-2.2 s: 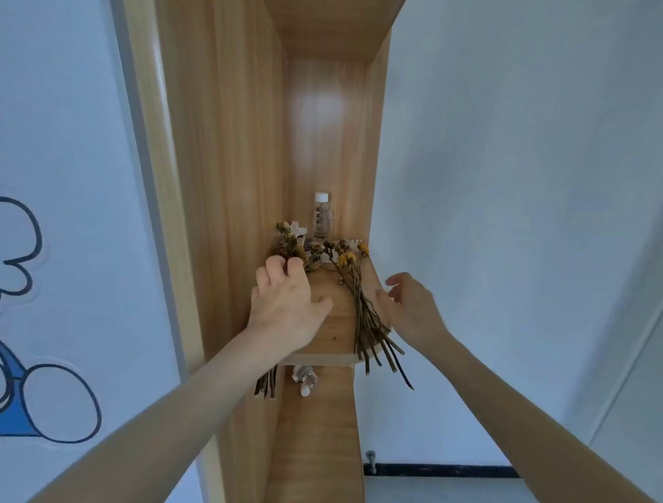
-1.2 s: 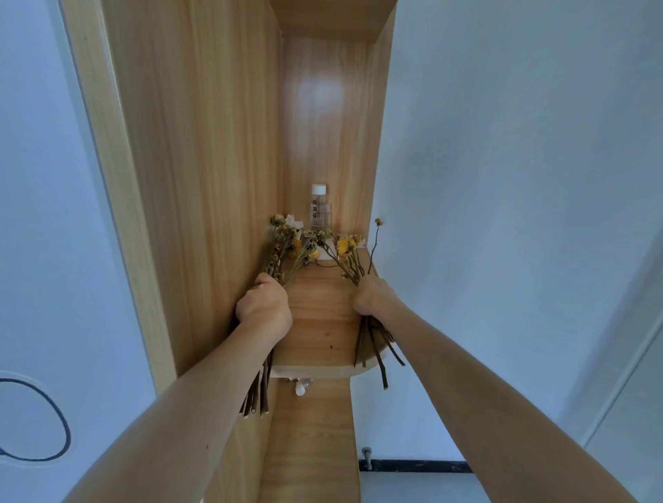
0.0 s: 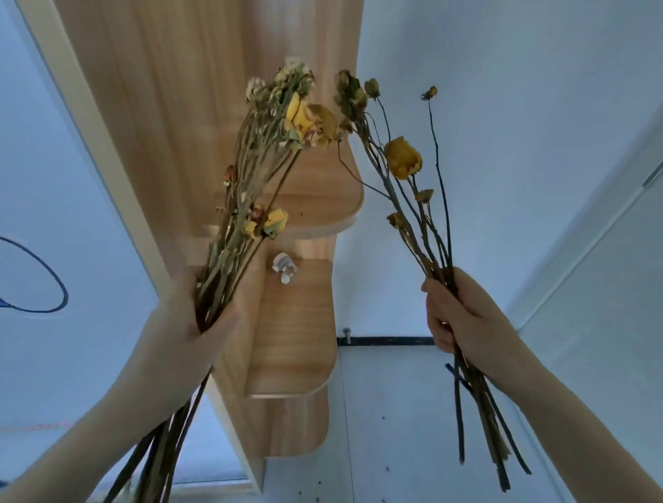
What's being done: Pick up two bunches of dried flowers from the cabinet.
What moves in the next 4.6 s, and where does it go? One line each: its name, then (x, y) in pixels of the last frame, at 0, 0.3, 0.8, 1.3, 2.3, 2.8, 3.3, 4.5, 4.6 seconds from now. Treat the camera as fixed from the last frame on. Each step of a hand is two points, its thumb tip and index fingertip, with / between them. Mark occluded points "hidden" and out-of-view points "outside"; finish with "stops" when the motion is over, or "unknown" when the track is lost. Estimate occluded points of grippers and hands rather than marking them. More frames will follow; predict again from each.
thick bunch of dried flowers: (218, 275) (209, 392) (218, 493) outside outside outside hidden hidden hidden
thin bunch of dried flowers: (440, 270) (448, 395) outside outside outside hidden hidden hidden hidden
left hand: (235, 303)/(230, 295) (204, 491)/(194, 463) outside outside outside outside unknown
right hand: (425, 282)/(427, 297) (461, 439)/(453, 452) outside outside outside unknown

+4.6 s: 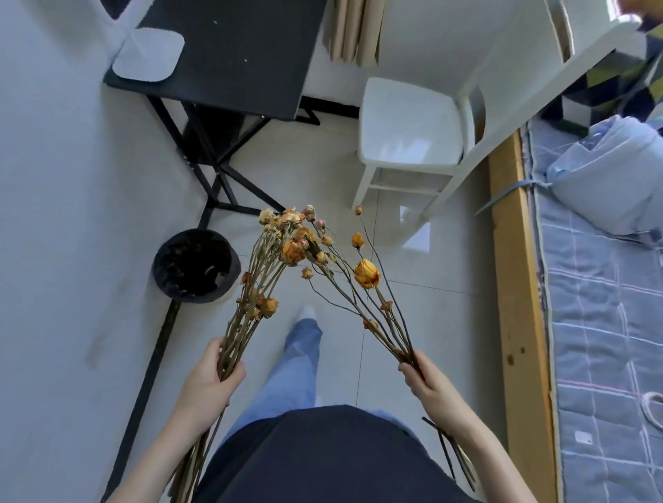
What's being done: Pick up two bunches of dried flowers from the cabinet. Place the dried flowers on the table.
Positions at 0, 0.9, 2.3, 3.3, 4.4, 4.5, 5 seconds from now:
thick bunch of dried flowers: (236, 334) (323, 126) (249, 24) outside outside stops
thin bunch of dried flowers: (396, 340) (440, 144) outside outside outside stops
left hand: (244, 363)/(241, 348) (329, 145)/(330, 134) (263, 29)/(255, 23) outside outside outside outside
right hand: (399, 364)/(396, 371) (446, 150)/(447, 155) outside outside outside outside outside

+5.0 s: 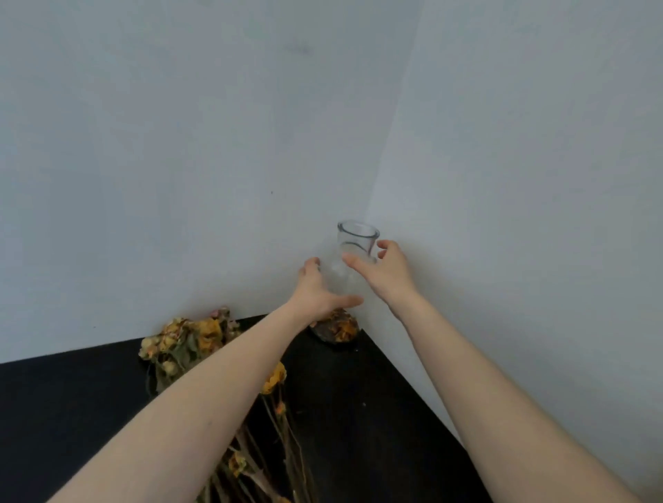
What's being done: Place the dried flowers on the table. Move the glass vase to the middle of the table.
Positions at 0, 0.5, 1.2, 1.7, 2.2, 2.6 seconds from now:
clear glass vase: (344, 282) (345, 273) (9, 433) outside outside outside
left hand: (362, 298)/(316, 257) (366, 298)/(316, 251) outside outside outside outside
right hand: (341, 253)/(375, 240) (336, 240)/(360, 233) outside/(37, 266) unknown

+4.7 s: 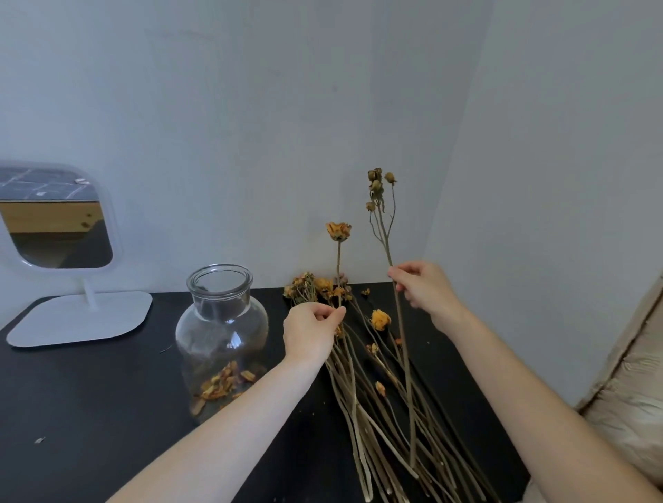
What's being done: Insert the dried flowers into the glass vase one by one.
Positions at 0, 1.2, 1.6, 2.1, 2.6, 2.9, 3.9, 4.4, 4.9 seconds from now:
clear glass vase: (223, 342) (223, 342) (223, 342) (223, 342) (223, 342) (223, 342) (234, 342) (239, 342) (241, 337)
dried single yellow rose: (339, 296) (121, 84) (122, 91) (97, 54) (203, 227) (224, 246) stops
dried branching rosebud stem: (396, 290) (335, 194) (336, 196) (338, 198) (339, 209) (348, 187) (287, 204) (266, 230) (264, 239)
left hand: (341, 303)/(340, 310) (123, 97)/(138, 102) (123, 110)/(137, 111) (95, 62)/(113, 70) (203, 230)/(204, 234) (222, 279)/(211, 262) (255, 304)/(237, 282) (263, 298)/(236, 278) (255, 309)/(205, 279)
right hand: (387, 266)/(385, 272) (335, 163)/(330, 168) (338, 168)/(332, 173) (339, 174)/(333, 177) (343, 181)/(336, 186) (355, 164)/(347, 169) (283, 207)/(282, 207) (252, 232)/(254, 240) (260, 240)/(262, 237)

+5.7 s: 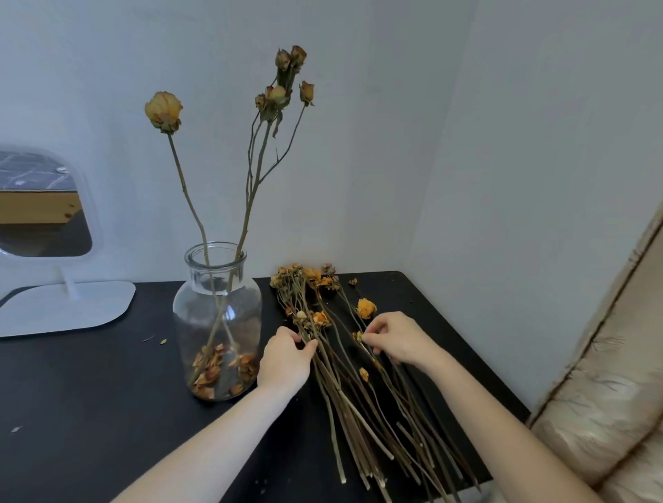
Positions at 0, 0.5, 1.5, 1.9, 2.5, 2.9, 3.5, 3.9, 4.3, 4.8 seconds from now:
dried orange spray rose with leaf: hidden hidden hidden hidden hidden (300, 348) (315, 323) (332, 282) (216, 168) outside
dried pale clustered rose stem: hidden (321, 341) (358, 338) (359, 340) (364, 341) (365, 342) (373, 333) (389, 278) (379, 244) (343, 228)
left hand: (312, 335)/(297, 334) (313, 341)/(309, 361) (303, 347)/(305, 370) (308, 342)/(310, 359) (308, 347)/(289, 350) (305, 342)/(299, 362) (315, 308)/(315, 327) (335, 269)/(346, 281) (222, 187)/(245, 209) (48, 10)/(88, 41)
right hand: (360, 332)/(360, 335) (313, 334)/(319, 344) (340, 310)/(338, 321) (341, 312)/(339, 323) (345, 313)/(342, 323) (348, 318)/(345, 327) (356, 297)/(350, 308) (392, 244)/(384, 248) (389, 209)/(380, 211) (348, 197)/(339, 201)

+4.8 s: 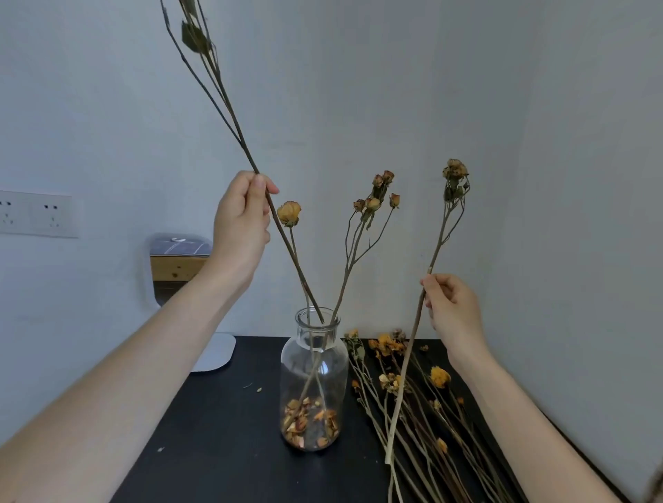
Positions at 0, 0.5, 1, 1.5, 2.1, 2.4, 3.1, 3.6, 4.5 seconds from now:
dried orange spray rose with leaf: (252, 164) (295, 277) stops
dried pale clustered rose stem: (422, 301) (422, 306) (444, 253) (476, 211) (354, 289) stops
left hand: (255, 176)/(275, 192) (296, 278)/(305, 280) (323, 346)/(310, 316) (343, 343)/(325, 325) (341, 342)/(325, 320) (341, 341)/(323, 317) (310, 389)/(295, 359) (409, 416)/(384, 396) (389, 400)/(388, 423)
right hand: (426, 275)/(418, 278) (425, 283)/(416, 287) (443, 248)/(433, 252) (457, 219)/(446, 223) (336, 304)/(338, 304) (340, 297)/(339, 300) (379, 327)/(381, 321) (457, 400)/(460, 396) (423, 418)/(428, 427)

